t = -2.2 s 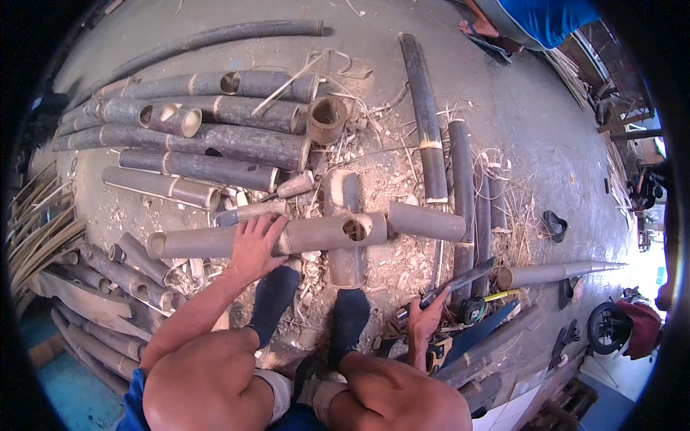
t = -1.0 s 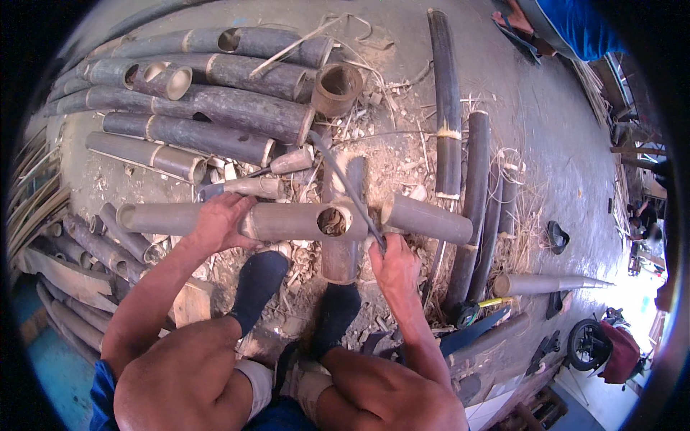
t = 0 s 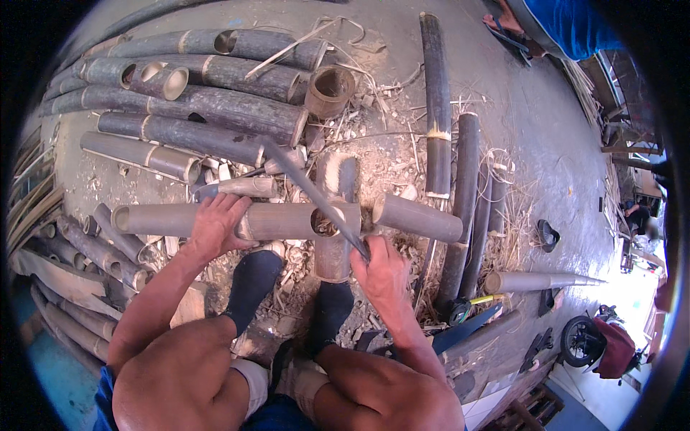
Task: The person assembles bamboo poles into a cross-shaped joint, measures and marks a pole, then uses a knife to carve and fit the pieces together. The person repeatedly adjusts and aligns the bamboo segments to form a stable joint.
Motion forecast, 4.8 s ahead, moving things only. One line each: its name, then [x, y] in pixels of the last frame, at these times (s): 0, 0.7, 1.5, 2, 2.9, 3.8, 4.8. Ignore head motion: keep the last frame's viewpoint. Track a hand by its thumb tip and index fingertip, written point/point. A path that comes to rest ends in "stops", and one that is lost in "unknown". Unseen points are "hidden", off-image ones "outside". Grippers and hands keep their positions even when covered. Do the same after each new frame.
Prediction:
long machete knife: [323, 205] [333, 201] [343, 198] [331, 200] [340, 204] [346, 196] [328, 203]

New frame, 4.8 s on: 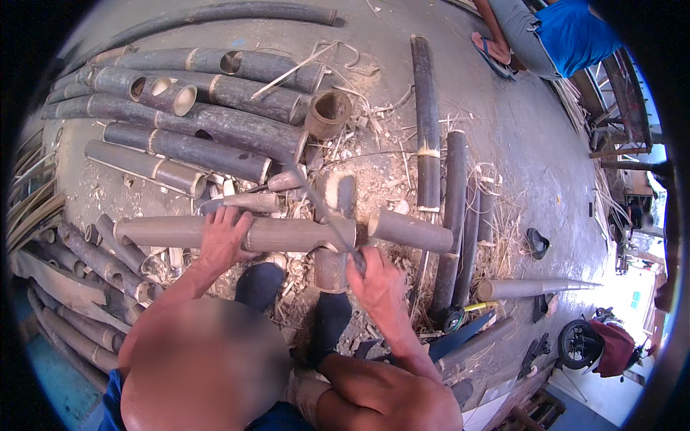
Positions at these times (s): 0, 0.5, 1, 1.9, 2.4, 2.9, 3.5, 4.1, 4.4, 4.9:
long machete knife: [327, 218] [348, 214] [314, 219] [361, 212] [374, 220] [353, 224] [341, 217] [334, 214] [343, 224] [341, 215]
right hand: [354, 258]/[365, 251] [361, 264]/[370, 261] [349, 259]/[359, 251] [368, 258]/[382, 257] [367, 268]/[373, 273] [362, 268]/[372, 262] [359, 260]/[369, 254] [355, 260]/[367, 254] [353, 259]/[367, 255] [359, 256]/[370, 250]

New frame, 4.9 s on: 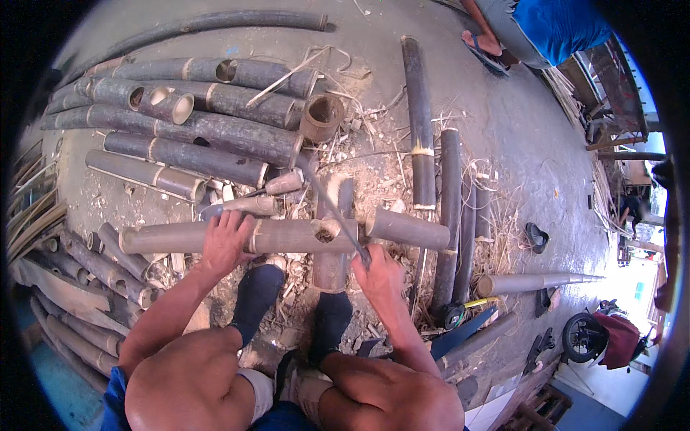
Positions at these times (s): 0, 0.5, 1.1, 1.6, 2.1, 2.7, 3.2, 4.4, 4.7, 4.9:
long machete knife: [337, 215] [347, 213] [363, 219] [341, 215] [310, 228] [342, 220] [315, 225] [350, 219] [325, 216] [363, 213]
right hand: [357, 255]/[367, 250] [362, 257]/[371, 253] [371, 265]/[379, 265] [353, 257]/[364, 251] [350, 261]/[361, 251] [355, 261]/[366, 252] [348, 259]/[358, 250] [363, 254]/[374, 252] [356, 258]/[368, 251] [365, 255]/[375, 252]

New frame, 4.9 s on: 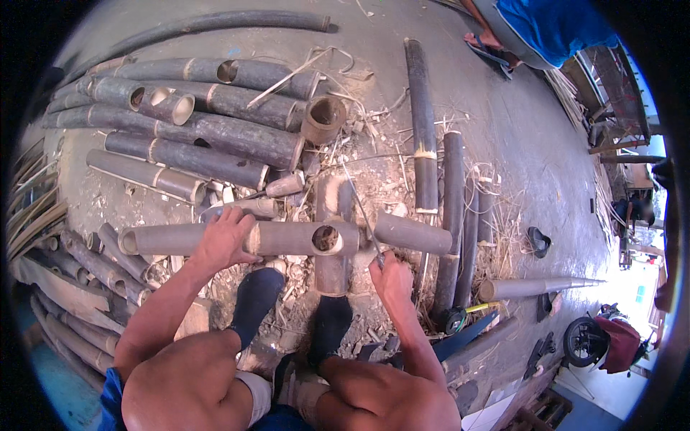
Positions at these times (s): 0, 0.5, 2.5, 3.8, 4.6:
long machete knife: [364, 217] [328, 220] [325, 223] [367, 220] [326, 227]
right hand: [366, 259]/[377, 256] [355, 259]/[366, 251] [357, 265]/[369, 258] [374, 264]/[383, 264] [353, 268]/[366, 257]

